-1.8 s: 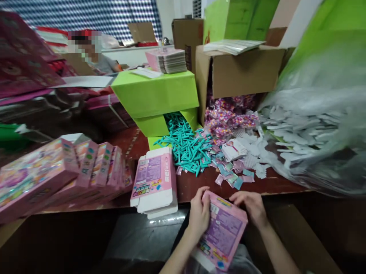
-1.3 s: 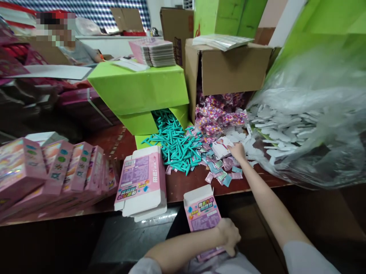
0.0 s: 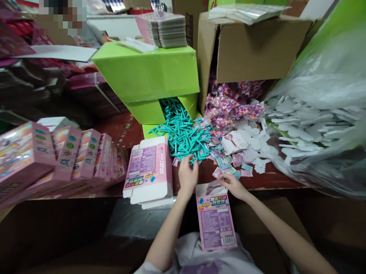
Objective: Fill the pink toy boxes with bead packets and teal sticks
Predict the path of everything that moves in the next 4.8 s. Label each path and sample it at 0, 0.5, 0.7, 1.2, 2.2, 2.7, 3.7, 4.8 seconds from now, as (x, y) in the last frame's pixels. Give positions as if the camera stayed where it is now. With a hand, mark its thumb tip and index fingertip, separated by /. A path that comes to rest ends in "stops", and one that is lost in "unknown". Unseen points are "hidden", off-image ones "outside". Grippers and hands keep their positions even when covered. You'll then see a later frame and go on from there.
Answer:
teal stick: hidden (186, 159) (190, 159) (200, 160) (205, 170) (208, 183) hidden hidden
small pink sachet: (176, 162) (176, 162) (179, 160) (189, 150) (205, 166) hidden hidden hidden
white plastic pegboard: hidden hidden (267, 127) (264, 125) (276, 121) (272, 144) (216, 166) (231, 182)
colorful bead packet: hidden hidden hidden (251, 111) (252, 117) (245, 137) (189, 183) (213, 177)
left hand: (196, 163)/(196, 159) (187, 164)/(190, 159) (191, 162)/(190, 158) (192, 153)/(192, 151) (204, 166)/(203, 161) (211, 184)/(210, 181) (189, 186)/(180, 179) (209, 179)/(205, 168)
right hand: (218, 180)/(218, 183) (242, 160)/(239, 157) (268, 135)/(269, 132) (259, 130)/(265, 129) (260, 124)/(268, 125) (254, 146)/(265, 146) (235, 153)/(224, 154) (230, 183)/(230, 185)

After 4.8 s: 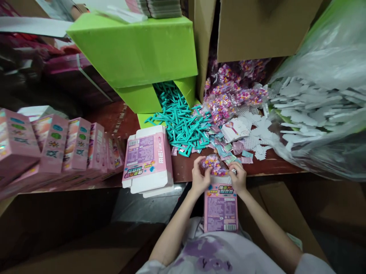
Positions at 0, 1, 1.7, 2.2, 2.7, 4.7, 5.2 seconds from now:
pink toy box: (221, 205) (220, 209) (221, 213) (221, 209) (228, 223) outside outside
pink toy box: (146, 159) (146, 159) (146, 159) (146, 159) (146, 159) (146, 159) (132, 169)
white plastic pegboard: (232, 169) (225, 181) hidden hidden hidden hidden hidden
colorful bead packet: (213, 165) (213, 180) hidden hidden hidden hidden hidden
left hand: (210, 167)/(205, 156) (214, 176)/(214, 178) (219, 183)/(215, 185) (202, 187)/(206, 183) (216, 192)/(211, 189) outside unknown
right hand: (230, 170)/(230, 172) (228, 177)/(230, 178) (230, 188)/(230, 196) (237, 187)/(225, 192) (238, 198)/(234, 198) unknown

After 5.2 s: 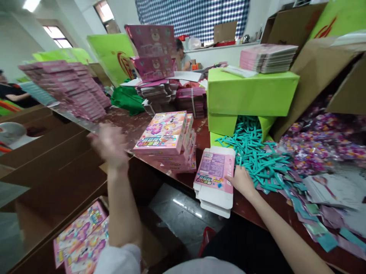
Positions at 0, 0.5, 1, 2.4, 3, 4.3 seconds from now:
pink toy box: (215, 175) (250, 183) (288, 245) outside (299, 259) hidden
white and pink leaflet: hidden hidden hidden (348, 188) (334, 186) (294, 230)
right hand: (225, 170)/(231, 168) (264, 192)/(270, 181) (311, 232)/(304, 214) (292, 244)/(283, 249) (342, 187)/(352, 189) (305, 228)/(295, 225)

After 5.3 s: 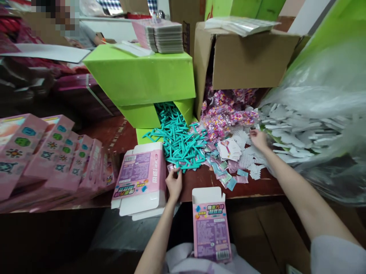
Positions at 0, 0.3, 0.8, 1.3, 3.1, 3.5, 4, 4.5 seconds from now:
white plastic pegboard: hidden hidden hidden (247, 141) (201, 180) (191, 182) (195, 190) (198, 189)
colorful bead packet: (247, 118) (243, 119) (253, 120) hidden (222, 180) (226, 186) (219, 199) (218, 199)
left hand: (179, 172)/(180, 171) (182, 171)/(178, 172) (182, 170)/(181, 170) (191, 170)/(192, 170) unknown
right hand: (251, 137)/(250, 133) (232, 127)/(241, 123) (269, 121)/(266, 121) (241, 142)/(246, 139) (208, 190)/(212, 191) (241, 168)/(235, 165) (219, 186)/(219, 188) (221, 191)/(221, 192)

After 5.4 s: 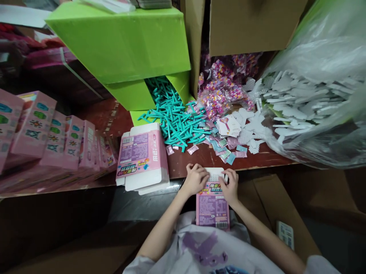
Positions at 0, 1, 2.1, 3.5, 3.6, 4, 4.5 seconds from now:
pink toy box: (213, 202) (203, 209) (202, 211) (174, 150) outside outside outside
pink toy box: (140, 157) (140, 157) (140, 157) (140, 157) (140, 157) (143, 159) (168, 163)
white plastic pegboard: (214, 177) (202, 190) hidden hidden hidden hidden hidden
left hand: (210, 176)/(211, 176) (194, 188)/(195, 176) (196, 188)/(195, 186) unknown

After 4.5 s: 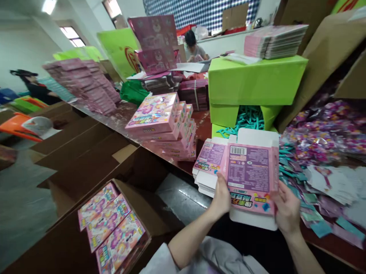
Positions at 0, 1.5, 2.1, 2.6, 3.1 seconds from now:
pink toy box: (250, 179) (271, 249) (288, 228) (262, 238) (266, 235)
white and pink leaflet: hidden (336, 177) (336, 177) (335, 180) (292, 206)
left hand: (220, 171)/(234, 169) (270, 217)/(267, 214) outside outside outside
right hand: (266, 189)/(266, 179) (294, 232)/(295, 235) (360, 195)/outside (353, 187)/(365, 191) (300, 207)/(296, 208)

